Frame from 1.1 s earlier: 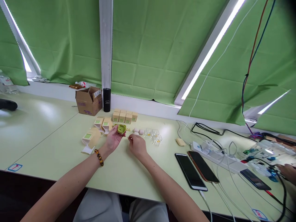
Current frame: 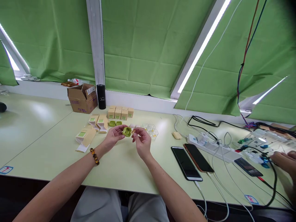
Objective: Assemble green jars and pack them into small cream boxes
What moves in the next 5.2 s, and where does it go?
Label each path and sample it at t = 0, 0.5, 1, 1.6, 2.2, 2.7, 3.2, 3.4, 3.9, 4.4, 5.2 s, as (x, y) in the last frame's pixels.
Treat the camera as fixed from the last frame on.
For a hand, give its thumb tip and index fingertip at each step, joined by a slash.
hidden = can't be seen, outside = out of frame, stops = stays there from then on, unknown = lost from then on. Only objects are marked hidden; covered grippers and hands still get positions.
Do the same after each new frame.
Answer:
left hand: (126, 136)/(127, 127) (126, 137)/(127, 127) (127, 138)/(128, 128) (127, 139)/(128, 128) (128, 141)/(130, 130) (127, 138)/(129, 128) (129, 138)/(128, 125) (125, 132)/(125, 130) (127, 133)/(126, 134) stops
right hand: (134, 133)/(134, 130) (132, 133)/(132, 132) (133, 134)/(130, 131) (133, 135)/(130, 134) (132, 136)/(129, 136) (132, 136)/(129, 132) (130, 138)/(129, 129) stops

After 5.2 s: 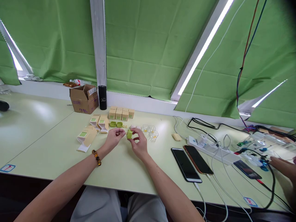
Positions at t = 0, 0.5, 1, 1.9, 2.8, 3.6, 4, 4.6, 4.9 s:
green jar base: (129, 134) (130, 134) (130, 134) (129, 133) (129, 132) (128, 132) (129, 133) (129, 132) (123, 128)
left hand: (127, 132)/(125, 134) (125, 131)/(124, 133) (129, 138)/(129, 128) (128, 136)/(129, 128) (129, 136)/(129, 128) (126, 131)/(123, 134) (124, 130)/(125, 131) (130, 135)/(129, 128) (123, 127)/(122, 123)
right hand: (130, 138)/(131, 130) (130, 138)/(131, 130) (131, 138)/(131, 127) (132, 138)/(127, 134) (132, 138)/(127, 135) (129, 139)/(131, 127) (128, 138)/(130, 130) (131, 136)/(133, 127) (136, 134)/(135, 128)

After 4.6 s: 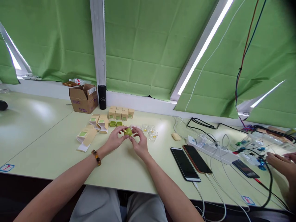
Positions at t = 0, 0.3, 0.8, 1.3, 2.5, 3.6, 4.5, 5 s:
green jar base: (128, 131) (123, 128) (122, 127) (120, 126) (125, 129) (128, 131) stops
left hand: (129, 135)/(129, 128) (123, 127)/(122, 122) (120, 126)/(120, 122) (119, 126)/(118, 120) (125, 130)/(124, 122) (127, 135)/(129, 126) (126, 132)/(129, 127) (128, 132)/(130, 128)
right hand: (130, 136)/(133, 127) (136, 134)/(135, 128) (135, 133)/(132, 130) (133, 132)/(133, 127) (133, 131)/(136, 124) (131, 131)/(134, 129) (128, 137)/(127, 129) (129, 136)/(126, 130)

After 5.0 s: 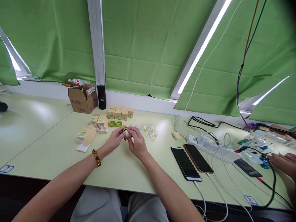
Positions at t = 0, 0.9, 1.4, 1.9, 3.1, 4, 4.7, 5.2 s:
green jar base: (126, 131) (125, 132) (128, 130) (128, 133) (119, 125) (118, 124) (118, 123) (126, 129)
white rounded inner cap: (128, 133) (126, 133) (130, 131) (133, 132) (123, 126) (122, 125) (122, 126) (128, 132)
clear plastic jar cover: (153, 137) (153, 137) (153, 137) (153, 137) (138, 132) (134, 131) (131, 131) (131, 134)
left hand: (127, 132)/(130, 128) (127, 134)/(130, 130) (126, 132)/(127, 124) (125, 137)/(131, 129) (121, 125)/(122, 127) (119, 124)/(121, 125) (119, 125)/(120, 124) (126, 131)/(125, 127)
right hand: (129, 136)/(126, 130) (129, 136)/(126, 127) (128, 134)/(131, 127) (133, 130)/(133, 128) (139, 130)/(138, 133) (139, 126)/(134, 127) (127, 134)/(133, 125) (131, 131)/(132, 132)

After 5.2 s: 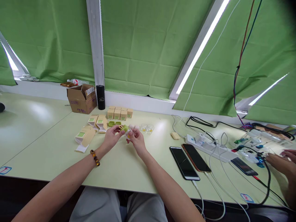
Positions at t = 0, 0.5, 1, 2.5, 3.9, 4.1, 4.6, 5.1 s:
green jar base: (125, 129) (126, 131) (128, 131) (129, 129) (128, 136) stops
clear plastic jar cover: (130, 134) (130, 135) (130, 135) (130, 133) (128, 140) stops
small cream box with green label: (83, 137) (83, 137) (83, 137) (83, 137) (83, 137) (83, 137) (88, 133) (106, 122)
left hand: (125, 131)/(124, 127) (128, 134)/(126, 130) (128, 135)/(126, 127) (122, 129)/(124, 127) (116, 125)/(116, 122) (110, 124)/(111, 120) (90, 134)/(83, 128) (108, 127)/(103, 119)
right hand: (130, 131)/(131, 132) (130, 131)/(130, 133) (133, 130)/(131, 133) (132, 132)/(132, 125) (124, 142)/(129, 134) (125, 144)/(130, 132) (128, 144)/(130, 135) (142, 128)/(143, 126)

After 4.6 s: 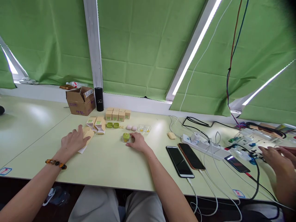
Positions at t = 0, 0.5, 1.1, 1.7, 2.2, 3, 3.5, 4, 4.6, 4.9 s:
small cream box with green label: (86, 134) (104, 124) (132, 126) (128, 129) (128, 129) (125, 127) (128, 127) (125, 127) stops
left hand: (88, 135)/(81, 130) (106, 128)/(101, 120) (127, 134)/(126, 123) (124, 131)/(120, 124) (124, 133)/(128, 128) (123, 133)/(124, 125) (128, 142)/(126, 123) (123, 134)/(123, 125) stops
right hand: (126, 145)/(128, 136) (139, 129)/(140, 127) (135, 128)/(138, 126) (131, 130)/(134, 126) (133, 129)/(132, 126) (129, 132)/(128, 127) (132, 130)/(131, 125) (129, 132)/(129, 126) (126, 135)/(127, 127) (127, 133)/(127, 127)

